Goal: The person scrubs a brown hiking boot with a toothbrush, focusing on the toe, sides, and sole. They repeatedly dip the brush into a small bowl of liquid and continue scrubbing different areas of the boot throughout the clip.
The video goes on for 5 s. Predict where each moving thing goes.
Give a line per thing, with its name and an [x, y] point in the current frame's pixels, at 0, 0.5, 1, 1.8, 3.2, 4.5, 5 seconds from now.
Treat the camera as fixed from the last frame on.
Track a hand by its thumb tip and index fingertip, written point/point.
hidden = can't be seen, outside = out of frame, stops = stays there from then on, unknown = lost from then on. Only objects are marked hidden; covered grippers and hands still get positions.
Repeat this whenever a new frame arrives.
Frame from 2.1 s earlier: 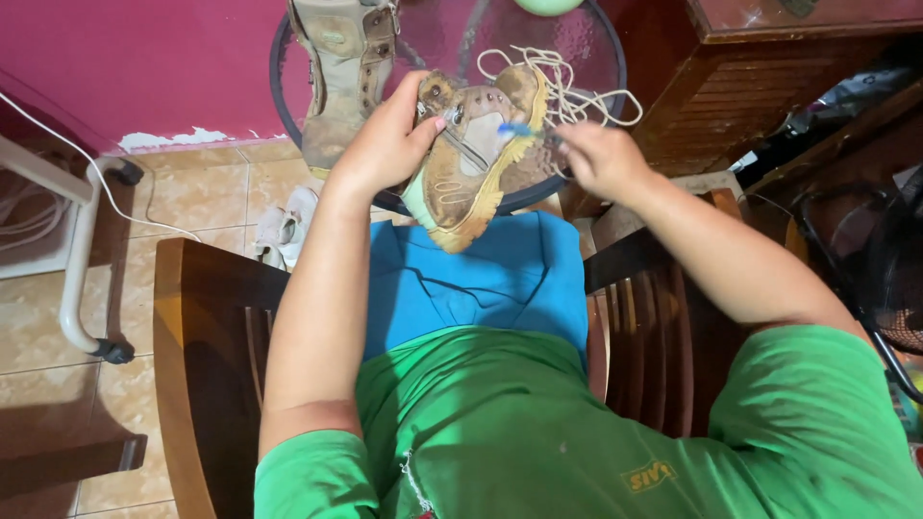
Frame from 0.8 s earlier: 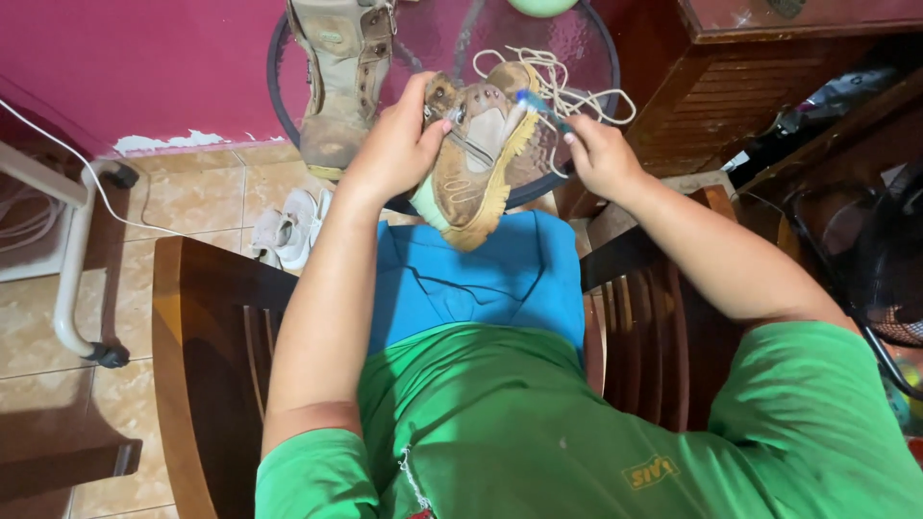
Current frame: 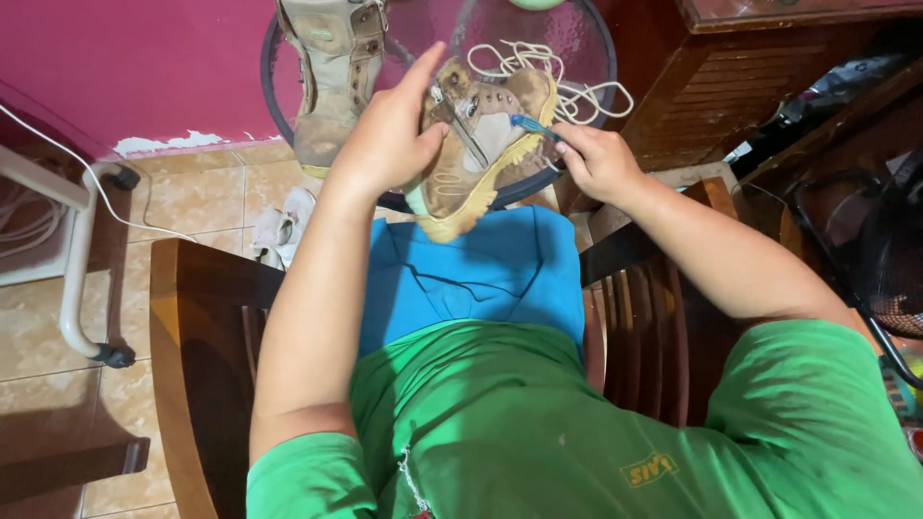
blue toothbrush: [539, 130] [523, 147] [544, 105] [525, 138] [518, 141] [540, 114] [538, 100]
left hand: [445, 127]/[443, 39] [435, 135]/[411, 90] [448, 136]/[416, 89] [448, 134]/[423, 84] [437, 139]/[409, 92] [433, 145]/[424, 63] [439, 150]/[419, 85]
right hand: [560, 144]/[549, 135] [543, 163]/[533, 153] [565, 126]/[567, 137] [546, 156]/[535, 148] [542, 156]/[534, 148] [562, 136]/[561, 140] [556, 122]/[563, 132]

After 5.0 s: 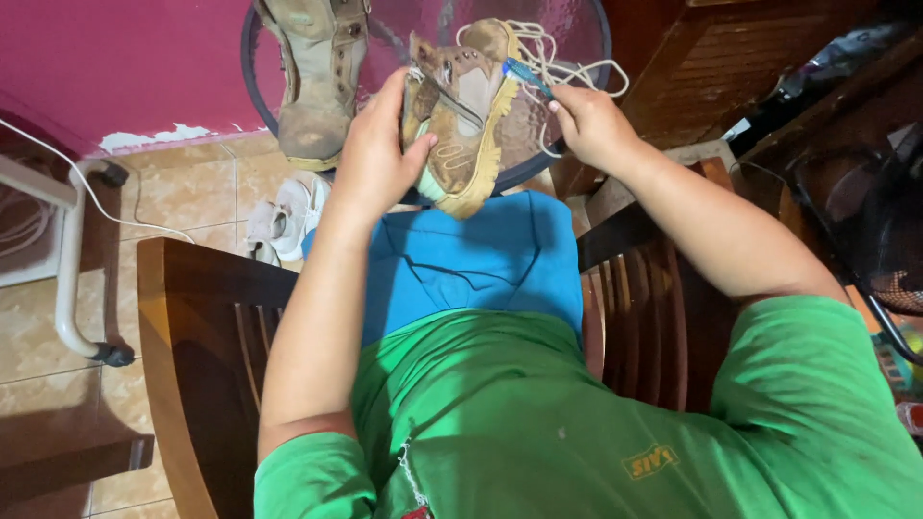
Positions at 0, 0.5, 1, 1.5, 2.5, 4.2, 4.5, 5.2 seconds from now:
brown hiking boot: [460, 114] [462, 113] [459, 112] [456, 111] [451, 114] [430, 89] [426, 87] [444, 90]
blue toothbrush: [532, 79] [523, 98] [539, 77] [518, 100] [521, 81] hidden outside [498, 121]
left hand: [430, 136]/[406, 67] [432, 131]/[405, 70] [431, 148]/[368, 118] [429, 147]/[372, 120] [417, 150]/[378, 138] [415, 140]/[372, 137] [405, 137]/[365, 132] [406, 122]/[368, 110]
right hand: [551, 103]/[559, 113] [543, 120]/[552, 131] [556, 102]/[564, 114] [537, 122]/[539, 123] [540, 109]/[536, 103] unknown

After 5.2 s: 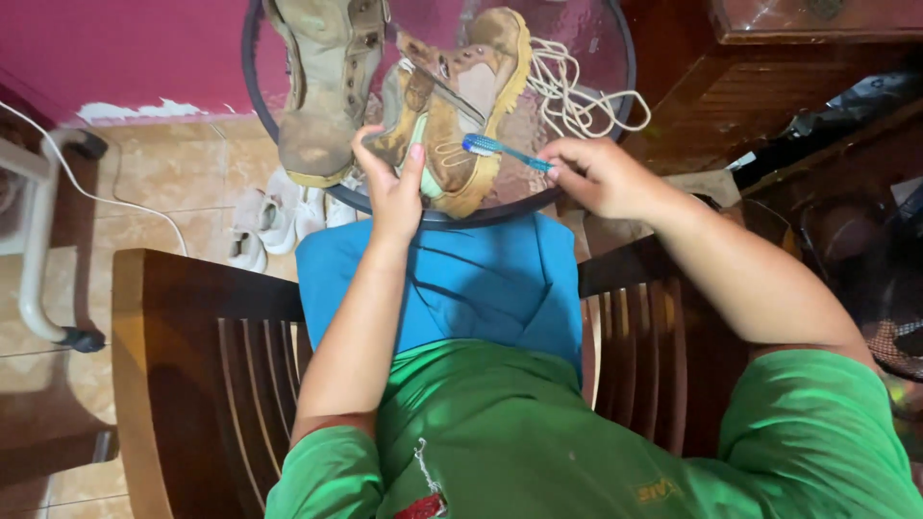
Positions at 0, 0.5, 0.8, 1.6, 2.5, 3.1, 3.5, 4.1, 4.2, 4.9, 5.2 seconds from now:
blue toothbrush: [509, 153] [503, 136] [484, 161] [485, 163] [460, 162] [467, 147] [487, 111] [497, 170] [481, 211] [478, 189] [518, 147]
left hand: [413, 145]/[374, 129] [411, 149]/[379, 128] [407, 146]/[375, 126] [410, 152]/[386, 129] [409, 150]/[387, 130] [408, 152]/[386, 130] [410, 154]/[388, 133] stops
right hand: [548, 172]/[536, 168] [532, 156]/[525, 145] [518, 178]/[508, 165] [533, 179]/[533, 165] [506, 169]/[505, 153] [514, 154]/[511, 143] [529, 133]/[525, 118] [540, 186]/[531, 168] [521, 210]/[516, 199] [525, 198]/[530, 188] [568, 153]/[564, 145]

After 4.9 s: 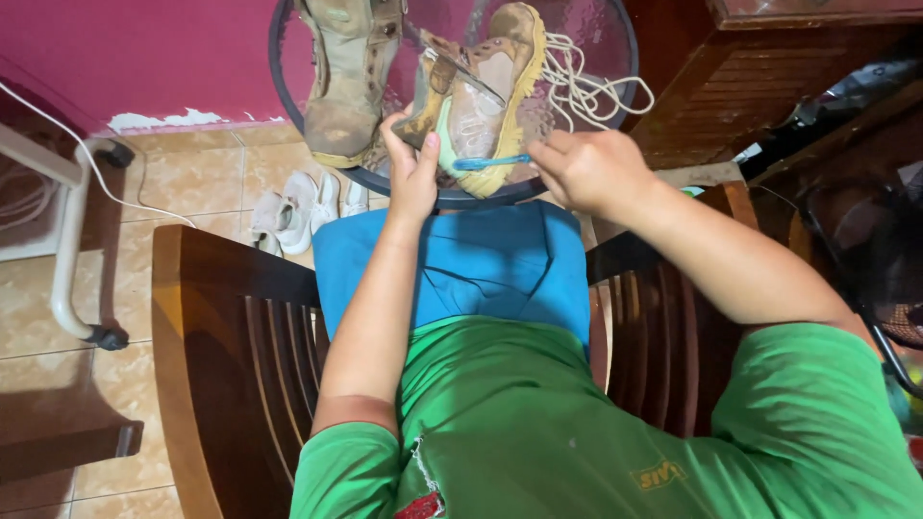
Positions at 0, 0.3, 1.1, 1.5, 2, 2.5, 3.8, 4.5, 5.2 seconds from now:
blue toothbrush: [493, 161] [530, 124] [527, 136] [511, 148] [532, 106] [509, 140] [518, 119] [546, 91] [569, 78]
left hand: [437, 136]/[414, 118] [431, 135]/[412, 115] [435, 136]/[410, 115] [450, 140]/[400, 101] [425, 135]/[368, 90] [404, 126]/[400, 110] [470, 139]/[412, 103] [468, 135]/[410, 104] [473, 142]/[412, 109]
right hand: [538, 168]/[542, 159] [578, 127]/[574, 121] [566, 141]/[556, 131] [551, 150]/[541, 138] [567, 123]/[562, 109] [547, 150]/[538, 136] [557, 125]/[542, 127] [575, 118]/[571, 124] [595, 105]/[596, 112]

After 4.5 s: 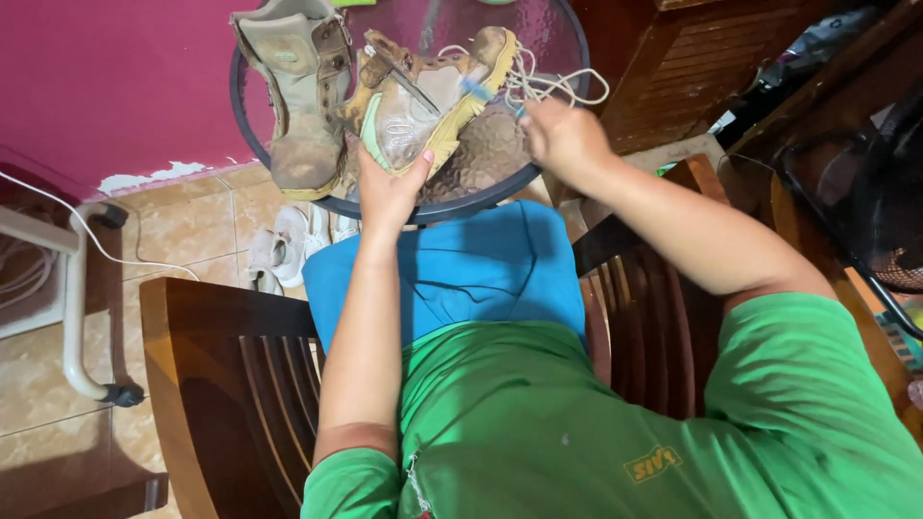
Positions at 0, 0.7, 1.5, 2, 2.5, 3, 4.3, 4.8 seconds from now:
brown hiking boot: [424, 101] [427, 103] [427, 102] [429, 102] [427, 103] [429, 103] [448, 114] [450, 115]
blue toothbrush: [498, 98] [518, 82] [539, 67] [512, 97] [523, 77] [518, 83] [487, 110] [495, 88]
left hand: [427, 152]/[369, 130] [433, 158]/[372, 135] [440, 159]/[358, 144] [439, 158]/[359, 143] [439, 158]/[357, 142] [443, 163]/[359, 143] [457, 177]/[368, 137] [456, 177]/[370, 138]
right hand: [530, 119]/[527, 125] [548, 103]/[551, 110] [567, 94]/[579, 106] [543, 118]/[546, 116] [553, 100]/[553, 105] [556, 98]/[553, 109] [520, 131]/[524, 132] [529, 108]/[535, 122]

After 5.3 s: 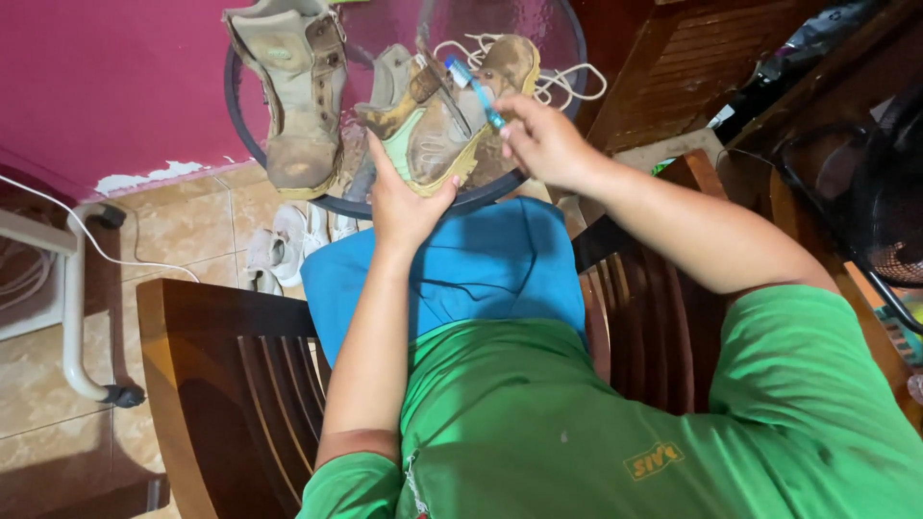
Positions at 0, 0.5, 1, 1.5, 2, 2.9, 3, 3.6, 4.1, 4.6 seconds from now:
brown hiking boot: [444, 111] [452, 109] [448, 108] [441, 105] [436, 102] [431, 101] [430, 100] [428, 99] stops
blue toothbrush: [479, 94] [478, 111] [509, 76] [492, 97] [510, 74] [484, 96] [508, 70] [469, 123] [488, 96] [519, 70]
left hand: [454, 179]/[364, 130] [457, 181]/[369, 125] [455, 176]/[366, 129] [447, 168]/[360, 130] [441, 168]/[359, 129] [438, 163]/[356, 132] [434, 158]/[354, 133] [432, 160]/[356, 134] [430, 157]/[356, 136] [425, 151]/[352, 137]
right hand: [504, 128]/[485, 113] [502, 154]/[490, 137] [545, 103]/[524, 86] [543, 124]/[515, 104] [549, 107]/[530, 87] [528, 124]/[503, 105] [544, 98]/[523, 74] [521, 149]/[497, 133] [536, 120]/[510, 102] [562, 99]/[539, 73]

